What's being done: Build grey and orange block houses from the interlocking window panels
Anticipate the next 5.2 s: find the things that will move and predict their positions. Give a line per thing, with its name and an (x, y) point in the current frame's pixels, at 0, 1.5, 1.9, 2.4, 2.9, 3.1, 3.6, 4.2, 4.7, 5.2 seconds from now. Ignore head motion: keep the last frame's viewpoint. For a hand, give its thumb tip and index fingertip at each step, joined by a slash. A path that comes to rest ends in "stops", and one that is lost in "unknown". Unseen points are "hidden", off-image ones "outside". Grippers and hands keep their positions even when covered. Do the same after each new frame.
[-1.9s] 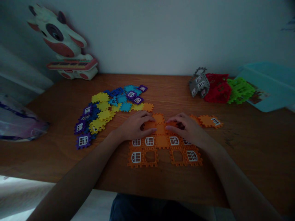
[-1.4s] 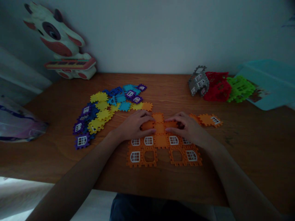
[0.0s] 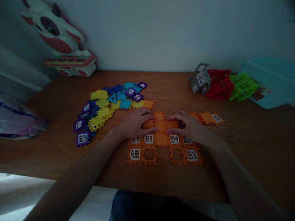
left hand: (156, 131)/(155, 120) (154, 123)/(154, 116) (153, 116)/(155, 116) (151, 119)/(153, 118) (153, 121)/(147, 125) (155, 123)/(148, 126) (157, 125)/(149, 126) (146, 110)/(149, 109) (150, 117)/(143, 116) (153, 122)/(153, 119)
right hand: (167, 130)/(166, 120) (167, 128)/(166, 118) (166, 128)/(166, 118) (166, 128)/(166, 118) (166, 128)/(166, 118) (166, 127)/(166, 119) (166, 127)/(166, 119) (171, 116)/(168, 116) (167, 126)/(169, 117) (166, 129)/(171, 121)

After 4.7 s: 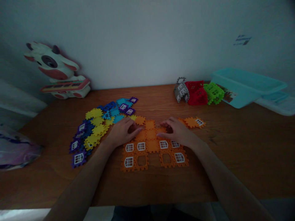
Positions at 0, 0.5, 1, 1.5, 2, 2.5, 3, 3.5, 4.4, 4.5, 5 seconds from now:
left hand: (141, 129)/(136, 129) (144, 133)/(144, 130) (146, 138)/(137, 132) (147, 137)/(140, 129) (143, 134)/(139, 132) (141, 130)/(133, 132) (141, 132)/(130, 136) (141, 132)/(131, 138) (143, 125)/(144, 129) (142, 125)/(145, 129) (144, 136)/(149, 126)
right hand: (157, 135)/(159, 127) (157, 138)/(161, 130) (158, 141)/(161, 128) (160, 142)/(166, 134) (162, 130)/(163, 127) (159, 134)/(160, 129) (159, 131)/(161, 128) (160, 130)/(162, 129) (162, 128)/(163, 128) stops

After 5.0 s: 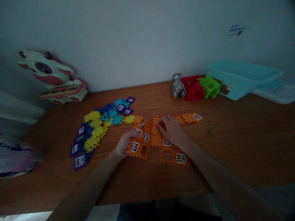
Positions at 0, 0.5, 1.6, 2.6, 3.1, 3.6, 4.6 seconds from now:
orange window panel house assembly: (157, 142) (159, 143) (158, 146) (156, 145) (158, 143) (153, 140) (150, 139)
left hand: (142, 135)/(147, 124) (149, 133)/(152, 133) (144, 134)/(153, 121) (143, 133)/(151, 124) (144, 133)/(154, 123) (145, 132)/(154, 126) (147, 139)/(150, 132)
right hand: (158, 124)/(159, 125) (157, 124)/(159, 125) (160, 136)/(165, 134) (165, 154)/(165, 124) (178, 126)/(160, 118) (166, 121)/(151, 116) (162, 145)/(163, 142)

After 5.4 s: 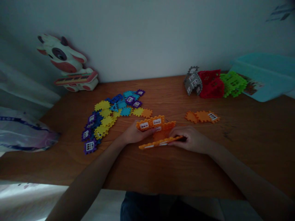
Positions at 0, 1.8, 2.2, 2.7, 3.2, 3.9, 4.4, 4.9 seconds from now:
left hand: (157, 130)/(160, 128) (158, 123)/(159, 123) (157, 123)/(158, 125) (156, 133)/(162, 122) (155, 135)/(163, 123) (155, 133)/(162, 122) (140, 129)/(154, 118) (160, 131)/(165, 123)
right hand: (168, 144)/(169, 142) (160, 135)/(157, 131) (157, 134)/(154, 131) (158, 132)/(159, 137) (159, 133)/(164, 139) (159, 132)/(163, 140) (165, 130)/(174, 128) (165, 128)/(160, 123)

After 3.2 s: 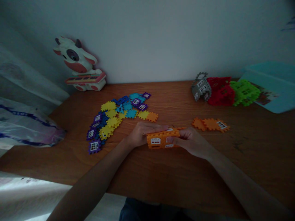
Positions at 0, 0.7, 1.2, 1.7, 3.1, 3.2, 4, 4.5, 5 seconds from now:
left hand: (162, 140)/(170, 128) (161, 138)/(170, 127) (147, 133)/(162, 123) (167, 136)/(173, 129) (168, 136)/(171, 128) (168, 137)/(171, 128) (165, 134)/(171, 127) (161, 131)/(168, 122) (168, 133)/(171, 127)
right hand: (166, 138)/(170, 145) (165, 137)/(169, 145) (172, 135)/(181, 135) (172, 133)/(167, 127) (172, 134)/(168, 124) (172, 135)/(168, 126) (175, 134)/(173, 128) (176, 132)/(174, 127) (172, 133)/(169, 126)

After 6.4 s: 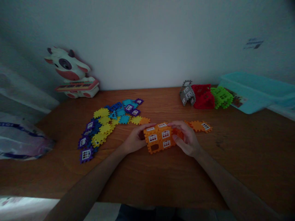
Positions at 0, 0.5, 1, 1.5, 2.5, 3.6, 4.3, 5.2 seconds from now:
orange window panel house assembly: (162, 138) (156, 136) (156, 140) (156, 141) (164, 129) (174, 139) (178, 139) (172, 139)
left hand: (155, 141)/(157, 126) (152, 135)/(152, 125) (156, 144)/(158, 131) (156, 145)/(158, 132) (155, 138)/(155, 124) (163, 149)/(161, 146) (163, 149)/(165, 148) (163, 149)/(163, 146)
right hand: (172, 134)/(168, 126) (161, 139)/(165, 131) (163, 148)/(164, 143) (163, 148)/(164, 144) (173, 151)/(165, 119) (175, 139)/(172, 135) (175, 138)/(173, 136) (178, 142)/(171, 126)

